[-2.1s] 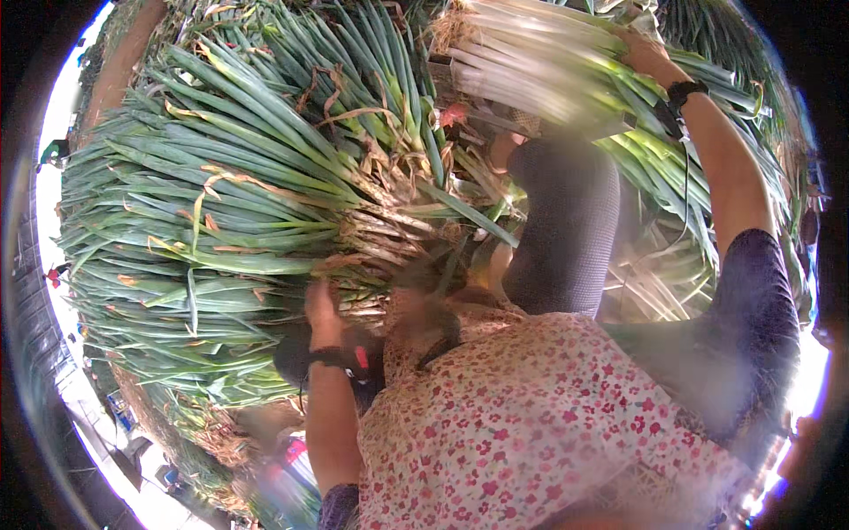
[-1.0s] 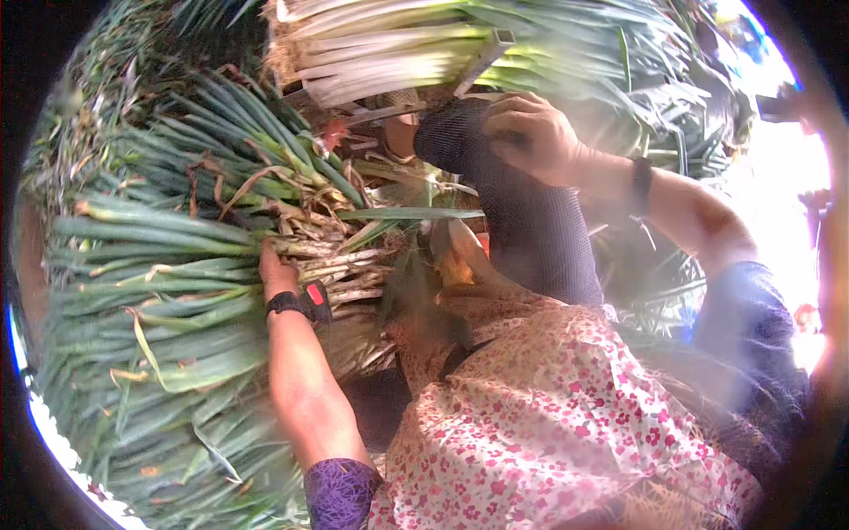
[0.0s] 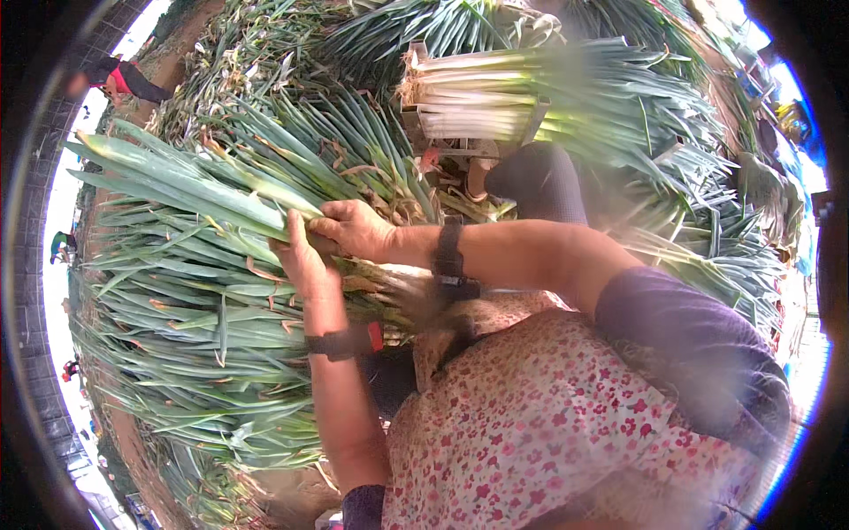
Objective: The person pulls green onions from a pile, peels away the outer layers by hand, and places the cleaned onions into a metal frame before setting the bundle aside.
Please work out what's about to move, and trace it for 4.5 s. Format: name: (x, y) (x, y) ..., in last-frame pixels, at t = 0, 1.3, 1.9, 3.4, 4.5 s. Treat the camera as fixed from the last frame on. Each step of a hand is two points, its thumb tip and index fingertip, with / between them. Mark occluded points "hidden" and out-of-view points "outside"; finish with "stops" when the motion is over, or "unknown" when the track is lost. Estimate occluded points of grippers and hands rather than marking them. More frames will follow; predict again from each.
green onion with long white stalk: (285, 229) (243, 267) (287, 242) (294, 269) (209, 254)
left hand: (288, 215)/(282, 214) (217, 248)/(234, 231) (240, 233)/(275, 199) (299, 248)/(297, 240) (190, 258)/(214, 241)
right hand: (315, 227)/(321, 237) (465, 269)/(463, 256) (309, 253)/(315, 251) (358, 246)/(362, 249) (349, 295)/(349, 271)

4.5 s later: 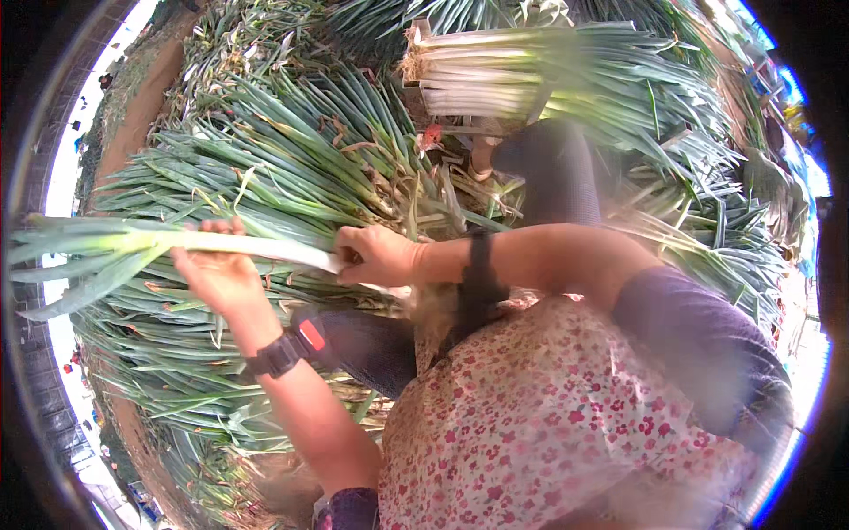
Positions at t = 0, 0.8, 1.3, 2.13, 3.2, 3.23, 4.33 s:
green onion with long white stalk: (192, 241) (225, 225) (233, 221) (233, 219) (214, 239) (214, 239) (339, 106)
left hand: (175, 246)/(199, 226) (226, 237)/(242, 211) (234, 223)/(248, 205) (227, 212)/(243, 201) (206, 233)/(220, 223) (205, 234)/(219, 223) (385, 172)/(391, 178)
right hand: (344, 280)/(344, 254) (335, 270)/(337, 255) (339, 265)/(342, 251) (336, 245)/(336, 236) (363, 272)/(364, 264) (362, 271)/(363, 263) (373, 192)/(339, 183)

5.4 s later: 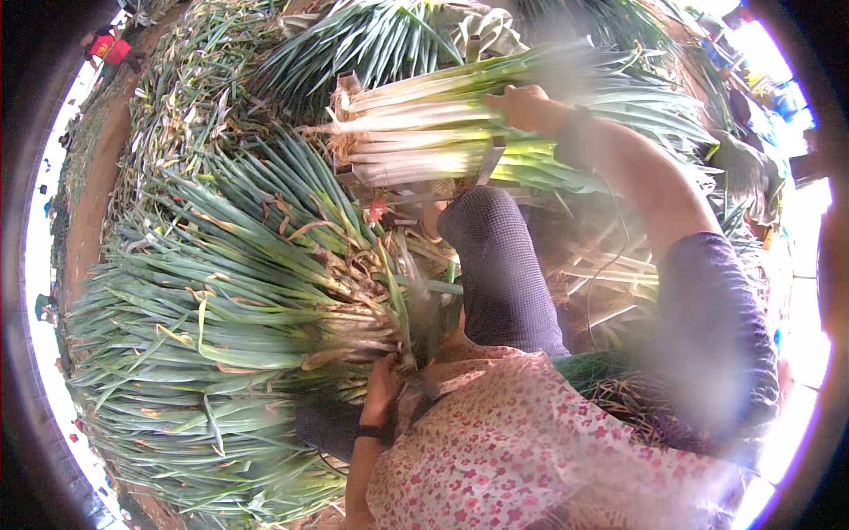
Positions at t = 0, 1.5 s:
green onion with long white stalk: (484, 111) (451, 110)
left hand: (407, 371)/(396, 356) (344, 387)/(350, 385)
right hand: (509, 113)/(488, 90) (485, 113)/(467, 100)

